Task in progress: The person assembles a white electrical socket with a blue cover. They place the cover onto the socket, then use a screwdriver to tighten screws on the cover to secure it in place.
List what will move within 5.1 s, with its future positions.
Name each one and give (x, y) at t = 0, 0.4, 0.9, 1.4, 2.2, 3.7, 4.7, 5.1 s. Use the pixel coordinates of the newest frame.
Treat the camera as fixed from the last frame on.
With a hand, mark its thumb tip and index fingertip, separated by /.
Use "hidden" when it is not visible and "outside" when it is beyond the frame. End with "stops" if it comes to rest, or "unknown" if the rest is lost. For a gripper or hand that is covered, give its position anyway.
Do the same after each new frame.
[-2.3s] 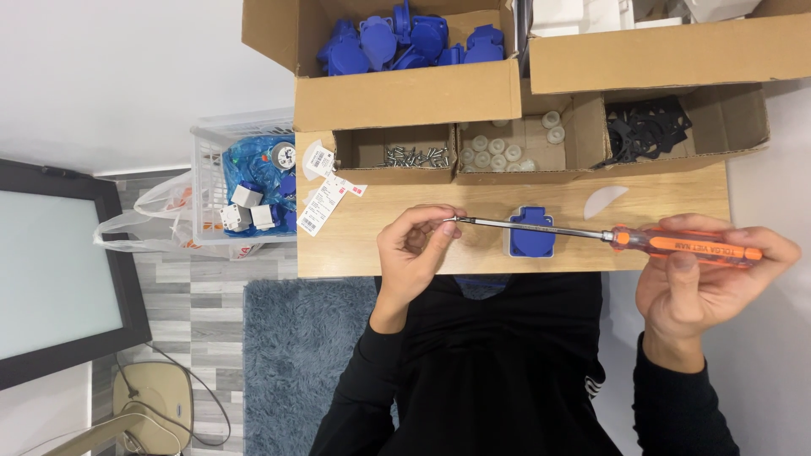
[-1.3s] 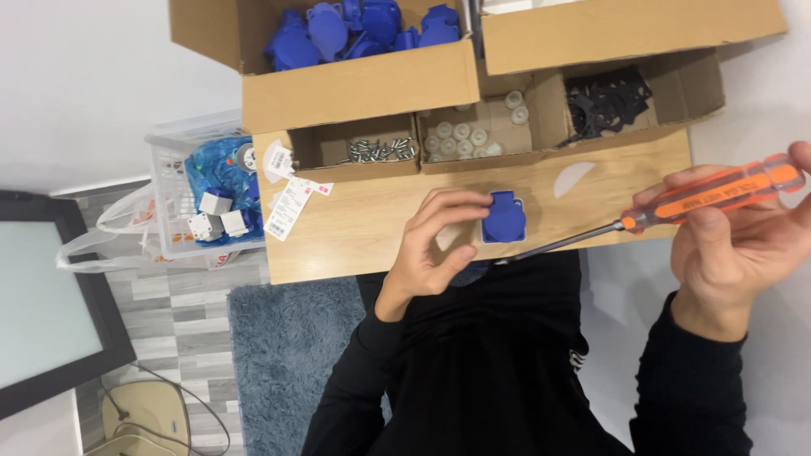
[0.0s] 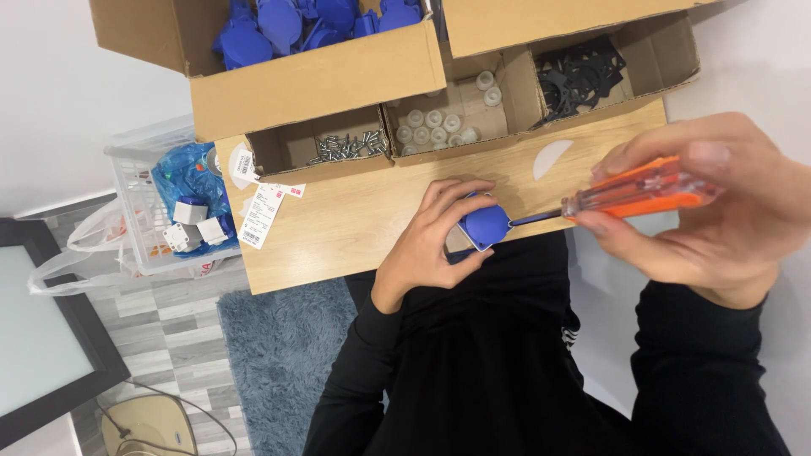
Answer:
orange-handled screwdriver: (585, 205) (584, 209) (590, 209) (598, 217) (594, 215) (584, 224) (585, 221) (590, 223)
right hand: (578, 201)/(694, 136) (556, 249)/(655, 148) (596, 232)/(667, 147) (647, 235)/(681, 156) (554, 264)/(641, 168) (630, 245)/(653, 203) (607, 247)/(639, 186) (551, 226)/(624, 170)

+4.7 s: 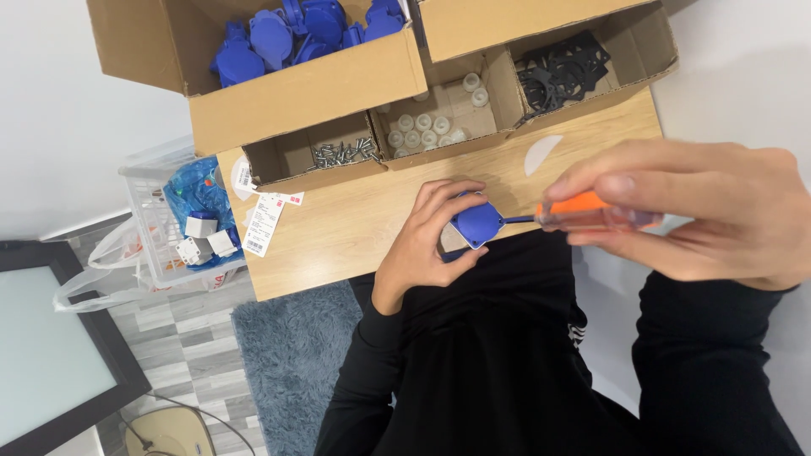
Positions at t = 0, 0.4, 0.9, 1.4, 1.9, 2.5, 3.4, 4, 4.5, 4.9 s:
orange-handled screwdriver: (558, 214) (567, 216) (563, 210) (554, 213) (568, 224) (524, 158) (374, 121) (427, 136) (530, 217) (569, 280)
white socket with blue cover: (474, 227) (474, 227) (474, 227) (474, 228) (476, 227) (469, 241) (486, 238) (459, 211) stops
small metal screw: hidden hidden hidden hidden hidden hidden hidden (301, 145) (348, 221) (397, 279)
left hand: (489, 247)/(486, 201) (489, 248)/(486, 200) (489, 246)/(486, 200) (490, 247)/(486, 201) (491, 249)/(487, 203) (492, 265)/(481, 220) (485, 242)/(477, 199) (468, 238)/(429, 193) (375, 245)/(358, 217) (407, 267)/(399, 246)
right hand: (586, 239)/(599, 176) (532, 221)/(594, 163) (594, 243)/(606, 157) (525, 248)/(583, 156) (585, 264)/(554, 205) (597, 149)/(587, 127) (409, 142)/(411, 97) (475, 141)/(514, 118) (598, 225)/(674, 211) (645, 295)/(720, 280)

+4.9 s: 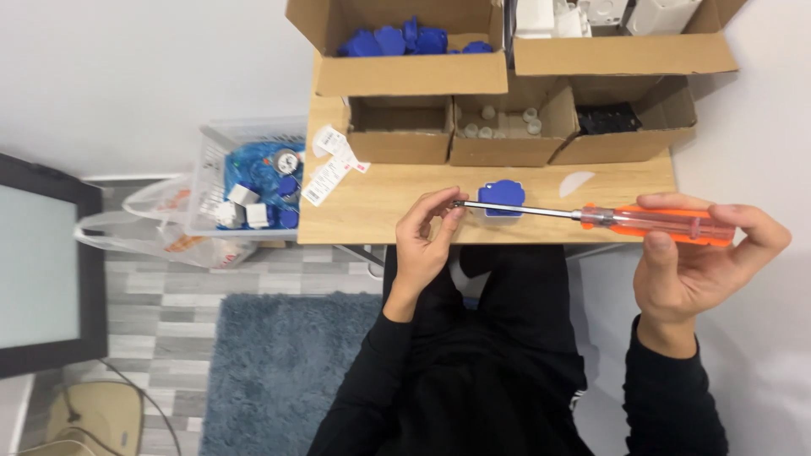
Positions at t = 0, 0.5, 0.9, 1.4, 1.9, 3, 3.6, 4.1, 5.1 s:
orange-handled screwdriver: (601, 218) (611, 231) (597, 230) (611, 239) (618, 241) (618, 150) (593, 151) stops
white socket with blue cover: (502, 198) (502, 198) (502, 198) (502, 198) (502, 198) (504, 216) stops
small metal screw: (456, 204) (468, 221) (465, 235) (486, 250) (521, 267) (549, 194) (545, 195) (540, 201) (540, 202)
left hand: (459, 210)/(458, 190) (471, 226)/(472, 213) (461, 239)/(460, 233) (474, 255)/(476, 252) (510, 278)/(512, 258) (521, 220)/(524, 196) (517, 226)/(523, 196) (515, 233)/(522, 200) (516, 234)/(522, 200)
right hand: (662, 228)/(721, 217) (671, 237)/(727, 224) (656, 229)/(697, 213) (662, 239)/(700, 216) (649, 244)/(701, 197) (643, 132)/(702, 81) (601, 149)/(648, 69) (557, 141)/(651, 61) (569, 126)/(646, 68)

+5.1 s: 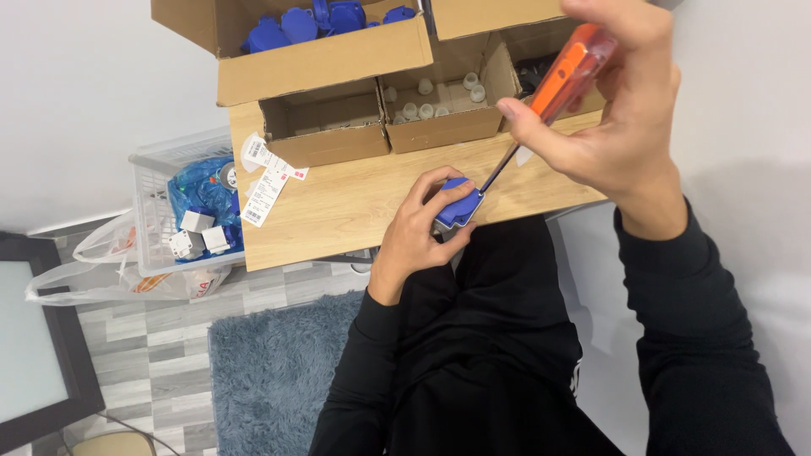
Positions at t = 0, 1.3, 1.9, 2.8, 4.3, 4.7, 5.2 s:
orange-handled screwdriver: (535, 120) (537, 141) (543, 135) (536, 136) (535, 144) (526, 151) (524, 145)
right hand: (499, 98)/(571, 13) (560, 141)/(567, 44) (510, 125)/(589, 41) (543, 137)/(580, 39) (498, 138)/(572, 59) (546, 158)/(535, 70) (502, 157)/(532, 73)

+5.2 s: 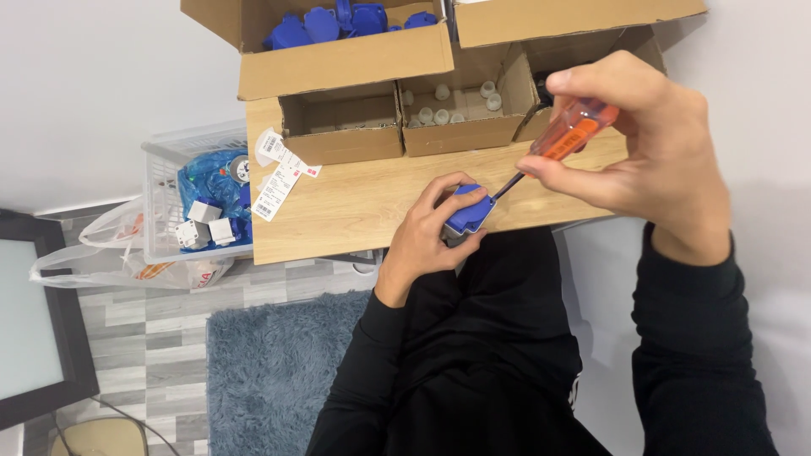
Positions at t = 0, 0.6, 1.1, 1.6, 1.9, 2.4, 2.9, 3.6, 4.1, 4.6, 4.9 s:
orange-handled screwdriver: (542, 153) (537, 152) (542, 157) (543, 147) (538, 151) (538, 135) (588, 97) (409, 99) (439, 99) (476, 113) (490, 115)
small metal screw: hidden hidden hidden hidden hidden hidden hidden hidden (353, 102) (369, 109) (385, 105)
right hand: (519, 164)/(556, 83) (528, 145)/(545, 71) (547, 160)/(567, 78) (562, 144)/(566, 53) (553, 151)/(562, 66) (530, 121)/(596, 45) (643, 60)/outside (421, 105)/(419, 72) (459, 109)/(477, 84) (504, 123)/(535, 99) (517, 126)/(552, 105)

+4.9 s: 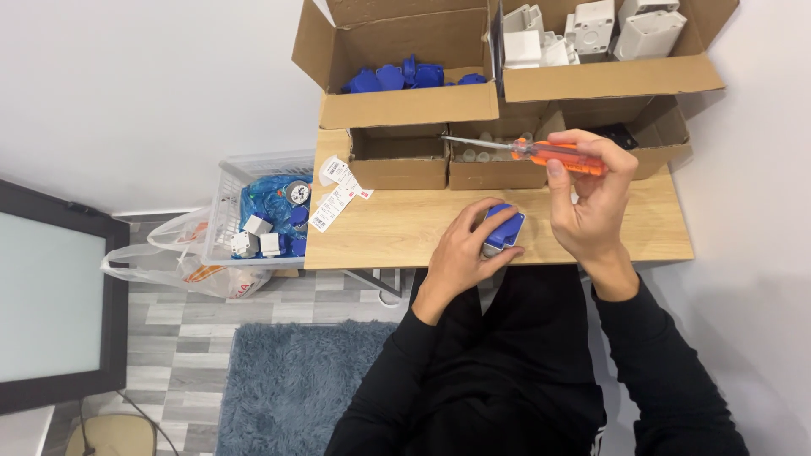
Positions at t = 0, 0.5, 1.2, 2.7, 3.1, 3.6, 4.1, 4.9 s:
orange-handled screwdriver: (528, 151) (568, 181) (584, 232) (613, 210) (586, 187) (553, 187) (564, 181) (560, 186)
small metal screw: (444, 137) (450, 162) (456, 217) (523, 251) (518, 236) stops
left hand: (520, 249)/(517, 208) (492, 235)/(481, 197) (457, 222)/(461, 213) (495, 258)/(515, 218) (508, 261)/(509, 225) stops
right hand: (551, 161)/(581, 146) (612, 188)/(650, 181) (632, 240)/(671, 231) (640, 193)/(701, 146) (606, 167)/(649, 119) (555, 186)/(580, 117) (515, 171)/(591, 101) (540, 186)/(581, 113)

